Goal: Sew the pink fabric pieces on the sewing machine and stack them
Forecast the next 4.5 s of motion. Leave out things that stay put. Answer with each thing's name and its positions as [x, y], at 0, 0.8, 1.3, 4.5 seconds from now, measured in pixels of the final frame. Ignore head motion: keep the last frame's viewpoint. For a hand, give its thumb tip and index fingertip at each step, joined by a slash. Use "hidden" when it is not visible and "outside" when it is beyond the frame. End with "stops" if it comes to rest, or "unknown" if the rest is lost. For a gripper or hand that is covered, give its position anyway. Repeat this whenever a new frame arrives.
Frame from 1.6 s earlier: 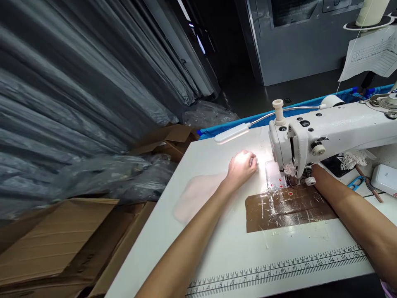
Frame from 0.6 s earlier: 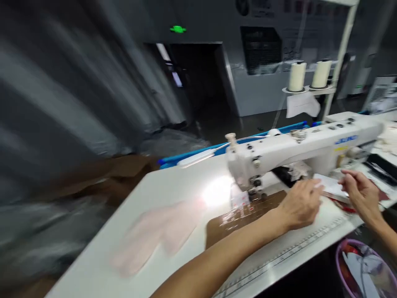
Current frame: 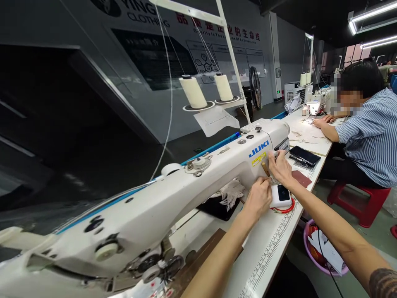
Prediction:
left hand: [268, 185]/[274, 180] [268, 185]/[274, 185] [267, 194]/[276, 189] unknown
right hand: [268, 151]/[275, 153] [272, 148]/[274, 152] [263, 172]/[279, 158] [298, 163]/[303, 155]

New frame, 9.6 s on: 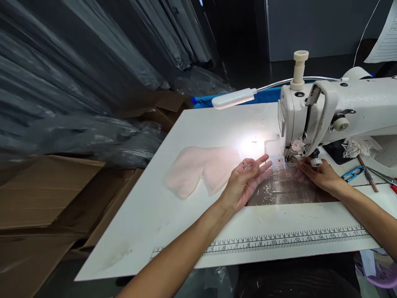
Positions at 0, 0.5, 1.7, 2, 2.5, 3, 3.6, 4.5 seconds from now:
sheer pink fabric piece: [284, 182] [282, 183] [277, 187] [275, 186] [273, 185] [274, 185] [278, 185] [280, 182]
left hand: [263, 162]/[254, 166] [264, 162]/[254, 165] [276, 185]/[269, 170] [271, 177]/[262, 164] [270, 176]/[262, 164] [272, 176]/[262, 164] [273, 173]/[271, 169] [283, 176]/[287, 164]
right hand: [292, 164]/[298, 170] [292, 165]/[297, 171] [291, 183]/[280, 178] [290, 182]/[280, 175] [294, 183]/[282, 179] [296, 183]/[284, 180] [297, 191]/[284, 190] [296, 183]/[284, 178]

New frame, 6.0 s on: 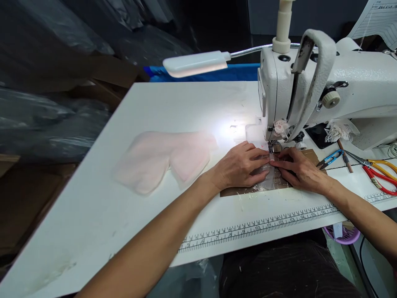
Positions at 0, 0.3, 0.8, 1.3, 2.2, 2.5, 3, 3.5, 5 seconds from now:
sheer pink fabric piece: [264, 167] [263, 165] [258, 158] [266, 159] [264, 158] [264, 156] [263, 155] [262, 154] [259, 149]
left hand: [268, 170]/[270, 165] [268, 165]/[269, 157] [254, 138]/[255, 136] [270, 177]/[272, 174] [272, 173]/[272, 172] [269, 166]/[271, 169] [271, 172]/[272, 172] [272, 172]/[271, 173] [268, 177]/[270, 160]
right hand: [280, 169]/[268, 165] [280, 169]/[268, 162] [281, 167]/[269, 158] [288, 156]/[277, 152] [282, 164]/[270, 156] [281, 163]/[270, 156] [283, 163]/[272, 155] [282, 164]/[270, 157] [277, 167]/[269, 159]

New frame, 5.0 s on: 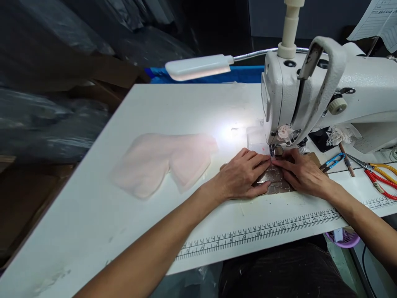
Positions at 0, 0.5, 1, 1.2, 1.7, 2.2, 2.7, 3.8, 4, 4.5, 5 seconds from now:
sheer pink fabric piece: [261, 151] [260, 146] [258, 138] [257, 137] [256, 134] [242, 118] [240, 105] [239, 116] [241, 116] hidden hidden
sheer pink fabric piece: hidden hidden hidden hidden hidden hidden hidden hidden hidden [167, 159] [159, 161]
left hand: [270, 180]/[271, 164] [268, 176]/[271, 158] [268, 175]/[270, 154] [268, 174]/[270, 154] [270, 168]/[266, 145] [247, 129]/[250, 123] [239, 104]/[243, 99] [238, 117]/[231, 110] [239, 125]/[235, 113] [156, 133]/[156, 136] [137, 145]/[144, 143]
right hand: [279, 170]/[270, 162] [280, 167]/[269, 160] [287, 145]/[288, 157] [287, 150]/[289, 160] [290, 155]/[284, 158] [288, 159]/[281, 156] [288, 157]/[280, 155] [288, 159]/[281, 159] stops

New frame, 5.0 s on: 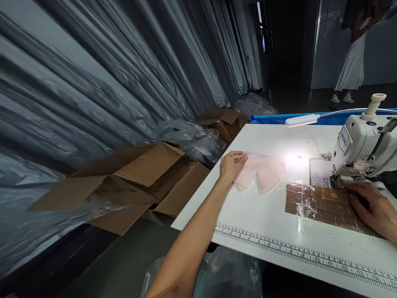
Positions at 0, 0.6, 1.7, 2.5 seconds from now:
sheer pink fabric piece: [251, 169] [319, 210] [333, 202] [355, 249]
left hand: [245, 157]/[247, 157] [348, 251]/[351, 233] [320, 179]/[309, 181] [345, 228]/[324, 220]
right hand: [348, 196]/[341, 190] [320, 213]/[316, 214] [352, 186]/[351, 193] outside/[379, 258]

